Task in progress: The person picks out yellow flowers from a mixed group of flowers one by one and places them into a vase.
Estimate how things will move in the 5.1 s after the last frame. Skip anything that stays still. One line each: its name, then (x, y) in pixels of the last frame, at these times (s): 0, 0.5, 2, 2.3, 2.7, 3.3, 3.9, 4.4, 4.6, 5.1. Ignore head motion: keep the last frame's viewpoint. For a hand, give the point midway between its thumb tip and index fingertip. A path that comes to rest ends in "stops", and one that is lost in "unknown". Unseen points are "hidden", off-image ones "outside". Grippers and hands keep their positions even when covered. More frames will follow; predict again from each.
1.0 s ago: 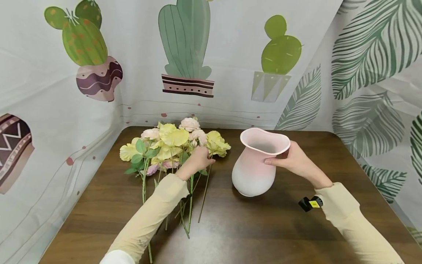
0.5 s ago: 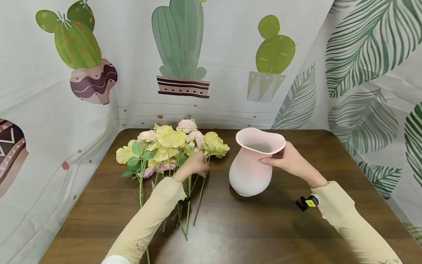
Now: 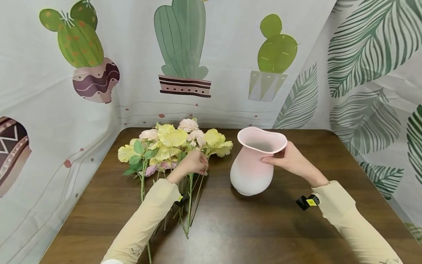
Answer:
yellow iris flower: (215, 140) (215, 130) (168, 94) (164, 88) (152, 81) (133, 71) (106, 66) (165, 53) (193, 57) (237, 97)
left hand: (203, 165) (204, 156) (183, 124) (182, 119) (179, 111) (168, 100) (160, 86) (200, 88) (216, 93) (239, 123)

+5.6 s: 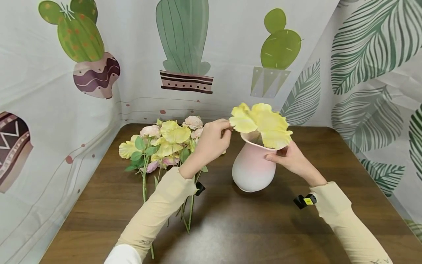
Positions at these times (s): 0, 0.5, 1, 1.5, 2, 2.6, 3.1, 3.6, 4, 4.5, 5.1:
yellow iris flower: (262, 123) (285, 123) stops
yellow iris flower: (216, 146) (216, 146) (216, 146) (216, 146) (216, 145) (217, 145) (214, 130) (205, 114) (196, 107) (188, 99) (180, 91)
left hand: (228, 129) (214, 141) (201, 158) (204, 161) (201, 162) (201, 166) (201, 155) (203, 142) (202, 137) (200, 131) (199, 126)

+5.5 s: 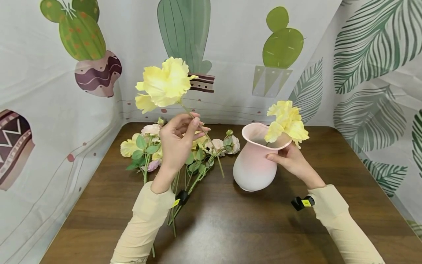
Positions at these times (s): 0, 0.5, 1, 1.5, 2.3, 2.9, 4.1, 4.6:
yellow iris flower: (166, 85) (133, 88) (111, 90) (117, 88) (210, 77) (252, 113) (270, 125) (270, 125)
left hand: (195, 119) (182, 109) (169, 103) (179, 96) (233, 108) (235, 128) (171, 155) (171, 158)

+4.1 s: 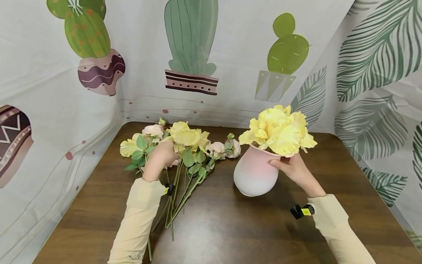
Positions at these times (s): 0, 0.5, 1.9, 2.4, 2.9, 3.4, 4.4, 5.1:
yellow iris flower: (183, 134) (183, 133) (176, 121) (171, 113) (174, 118) (171, 120) (155, 102) (131, 97)
left hand: (172, 157) (172, 160) (170, 145) (171, 139) (170, 141) (168, 143) (161, 134) (154, 127)

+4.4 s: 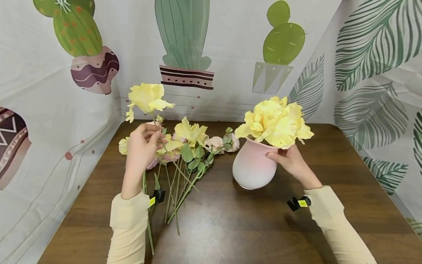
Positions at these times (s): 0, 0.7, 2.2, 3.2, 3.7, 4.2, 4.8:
yellow iris flower: (148, 99) (122, 94) (101, 98) (74, 101) (71, 100) (74, 102) (113, 97)
left hand: (157, 131) (149, 125) (144, 123) (139, 118) (142, 113) (147, 112) (170, 111)

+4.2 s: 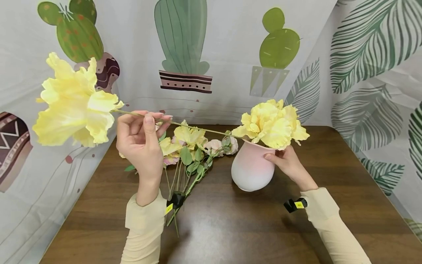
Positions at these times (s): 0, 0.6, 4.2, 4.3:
yellow iris flower: (77, 105) (114, 99) hidden (238, 130)
left hand: (146, 114) (169, 112) unknown

